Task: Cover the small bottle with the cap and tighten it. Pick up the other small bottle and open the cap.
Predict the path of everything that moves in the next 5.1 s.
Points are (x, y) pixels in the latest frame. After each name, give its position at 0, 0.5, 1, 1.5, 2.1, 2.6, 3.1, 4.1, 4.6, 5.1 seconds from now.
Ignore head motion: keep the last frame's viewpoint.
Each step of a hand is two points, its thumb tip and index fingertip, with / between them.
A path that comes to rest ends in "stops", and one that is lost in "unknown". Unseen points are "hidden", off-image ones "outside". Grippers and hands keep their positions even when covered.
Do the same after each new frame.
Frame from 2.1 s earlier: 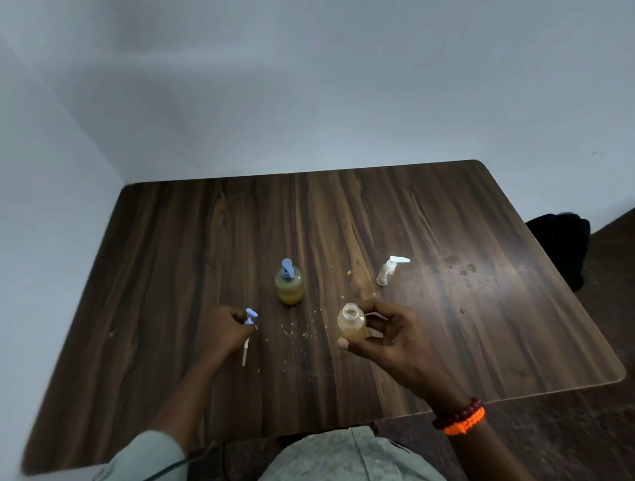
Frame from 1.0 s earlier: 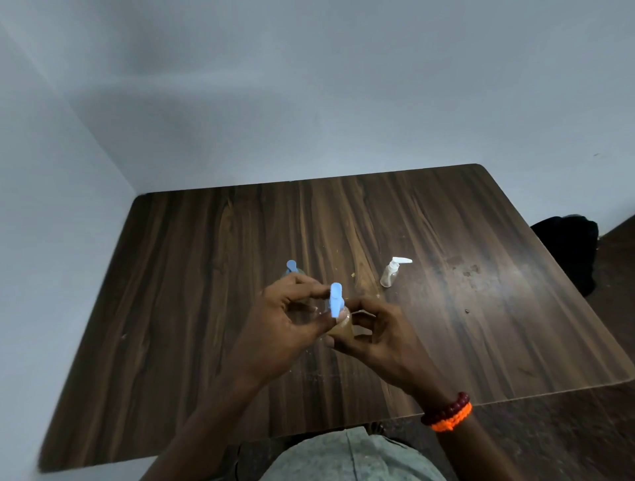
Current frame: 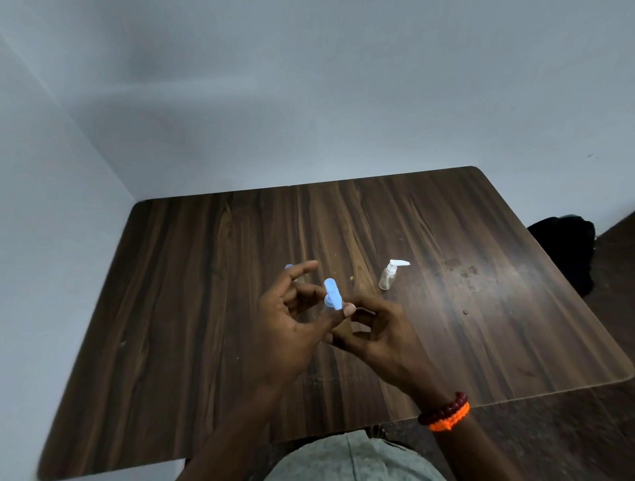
small rounded clear bottle: (339, 325) (352, 332) (350, 291) (343, 285) stops
small blue pump cap: (333, 296) (350, 308) (352, 281) (344, 274) stops
small slim clear bottle: (387, 280) (387, 280) (387, 280) (387, 280) (387, 280) (392, 279) (381, 318) (363, 337) (356, 336) (352, 344)
white pump cap: (394, 266) (394, 266) (394, 266) (394, 266) (394, 266) (399, 263) (395, 277) (361, 298) (354, 297) (349, 302)
left hand: (352, 310)/(321, 262) (362, 323)/(356, 297) (354, 282)/(354, 275) (348, 274)/(345, 268) (385, 301)/(378, 306) (397, 265)/(395, 257) (388, 289)/(390, 278) (364, 314)/(366, 294) (348, 311)/(349, 290) (356, 321)/(349, 292)
right hand: (329, 333)/(333, 305) (343, 342)/(340, 312) (349, 292)/(345, 280) (347, 287)/(340, 271) (386, 291)/(406, 276) (392, 280)/(388, 275) (379, 311)/(375, 299) (349, 338)/(352, 332) (340, 338)/(344, 328) (337, 348)/(346, 347)

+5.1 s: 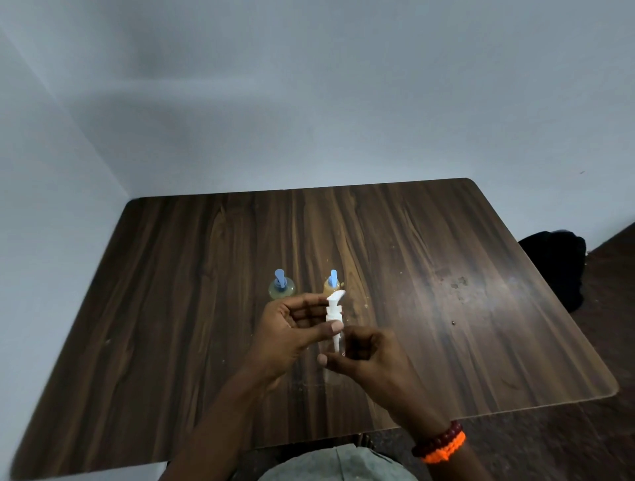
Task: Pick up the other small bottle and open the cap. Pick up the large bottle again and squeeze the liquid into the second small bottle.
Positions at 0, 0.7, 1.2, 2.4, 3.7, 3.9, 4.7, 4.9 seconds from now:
large greenish pump bottle: (282, 290) (282, 290) (282, 290) (282, 290) (278, 291) (286, 289) (401, 431) (419, 445)
small slim clear bottle: (336, 350) (340, 371) (371, 363) (354, 351) (275, 338) (274, 328) (346, 356) (349, 364)
white pump cap: (334, 308) (276, 282) (304, 346) (293, 343) stops
left hand: (339, 327)/(335, 298) (289, 290)/(285, 283) (313, 352)/(304, 349) (321, 337)/(318, 334) (284, 343)/(277, 324) (282, 331)/(275, 313) (349, 362)/(350, 345) (354, 371)/(356, 354)
right hand: (321, 354)/(330, 354) (329, 376)/(334, 366) (356, 370)/(364, 347) (343, 360)/(349, 336) (265, 305)/(277, 282) (270, 303)/(284, 289) (403, 391)/(378, 386) (402, 401)/(385, 401)

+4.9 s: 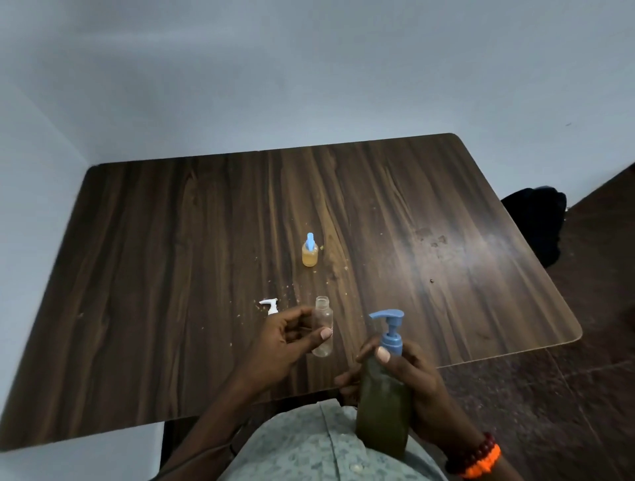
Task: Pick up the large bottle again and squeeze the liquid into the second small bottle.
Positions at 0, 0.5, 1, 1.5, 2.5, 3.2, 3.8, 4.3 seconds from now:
large greenish pump bottle: (385, 399) (379, 397) (369, 389) (361, 394) (362, 395) (360, 392) (356, 387) (353, 384)
small slim clear bottle: (322, 326) (324, 346) (311, 344) (313, 343) (312, 343) (313, 344) (310, 338) (305, 333)
left hand: (326, 333)/(329, 316) (333, 358)/(335, 326) (323, 357)/(325, 324) (324, 357)/(325, 326) (325, 356)/(327, 325) (325, 357)/(326, 326) (324, 350)/(325, 320) (319, 345)/(320, 315)
right hand: (368, 359)/(354, 359) (406, 335)/(357, 367) (364, 332)/(351, 351) (355, 328)/(336, 358) (352, 328)/(339, 364) (354, 328)/(340, 353) (348, 323)/(334, 353) (342, 319)/(344, 361)

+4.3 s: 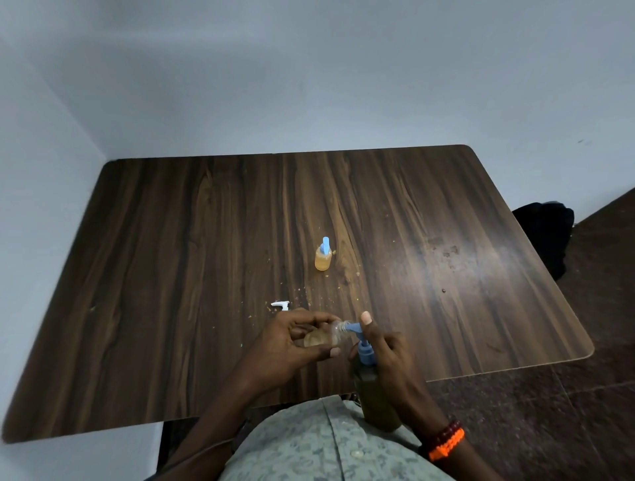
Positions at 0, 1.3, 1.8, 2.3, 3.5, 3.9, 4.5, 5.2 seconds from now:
large greenish pump bottle: (374, 390) (369, 401) (369, 406) stops
small slim clear bottle: (324, 336) (327, 351) (324, 357) (325, 362) (328, 356) (327, 357) (328, 362) (326, 356)
left hand: (339, 348)/(339, 318) (339, 364)/(340, 337) (335, 371)/(337, 343) (336, 374)/(338, 347) (339, 372)/(339, 344) (338, 371)/(339, 344) (341, 377)/(341, 348) (335, 371)/(336, 342)
right hand: (365, 324)/(360, 367) (359, 336)/(343, 354) (361, 347)/(343, 357) (360, 350)/(343, 360) (363, 344)/(344, 359) (361, 342)/(345, 367) (365, 349)/(351, 365) (361, 340)/(343, 358)

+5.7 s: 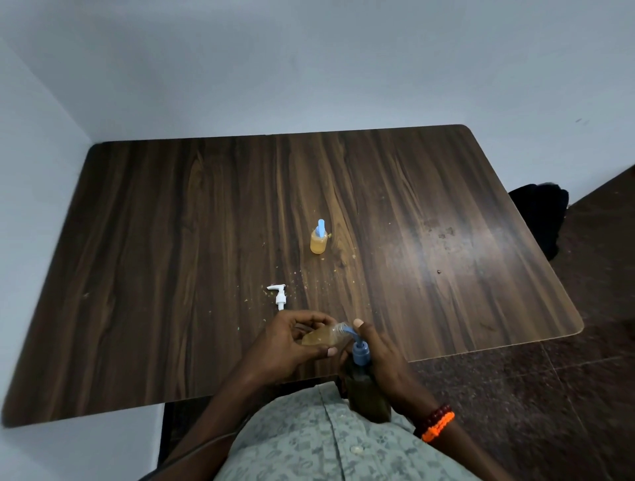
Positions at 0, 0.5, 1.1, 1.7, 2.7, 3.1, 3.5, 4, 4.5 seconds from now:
large greenish pump bottle: (365, 386) (366, 385) (365, 389) (365, 388) (364, 382) (365, 385) (364, 390) (359, 390) (355, 374)
right hand: (358, 326)/(341, 345) (362, 321)/(336, 343) (361, 328)/(343, 343) (362, 328)/(346, 340) (361, 321)/(339, 334) (361, 324)/(343, 334) (361, 331)/(344, 343) (353, 329)/(339, 344) (337, 382)/(326, 345)

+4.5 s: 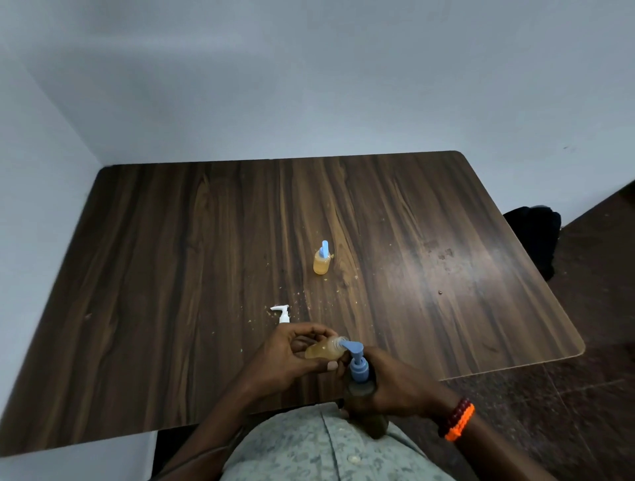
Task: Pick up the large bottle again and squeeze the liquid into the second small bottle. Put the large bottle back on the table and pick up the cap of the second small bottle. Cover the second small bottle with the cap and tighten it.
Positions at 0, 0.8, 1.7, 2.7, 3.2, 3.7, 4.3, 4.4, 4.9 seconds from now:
large greenish pump bottle: (363, 396) (324, 288) (280, 268) (284, 262) stops
small slim clear bottle: (325, 349) (294, 303) (269, 308) (276, 307) (275, 314) (309, 306) (313, 299) (314, 298) (320, 298)
white pump cap: (284, 314) (284, 314) (284, 314) (284, 314) (289, 291) (334, 228) (323, 271) (324, 270) (326, 265)
left hand: (336, 363)/(337, 337) (304, 315)/(298, 292) (280, 318)/(274, 295) (283, 319)/(279, 296) (285, 325)/(279, 301) (317, 319)/(315, 293) (323, 307)/(320, 275) (325, 305)/(318, 273) (333, 302)/(325, 274)
right hand: (345, 404)/(333, 365) (322, 298)/(308, 277) (286, 271)/(280, 256) (292, 303)/(308, 309) (288, 292)/(302, 298) (341, 245)/(345, 237) (325, 284)/(322, 267) (325, 284)/(322, 268) (327, 292)/(333, 246)

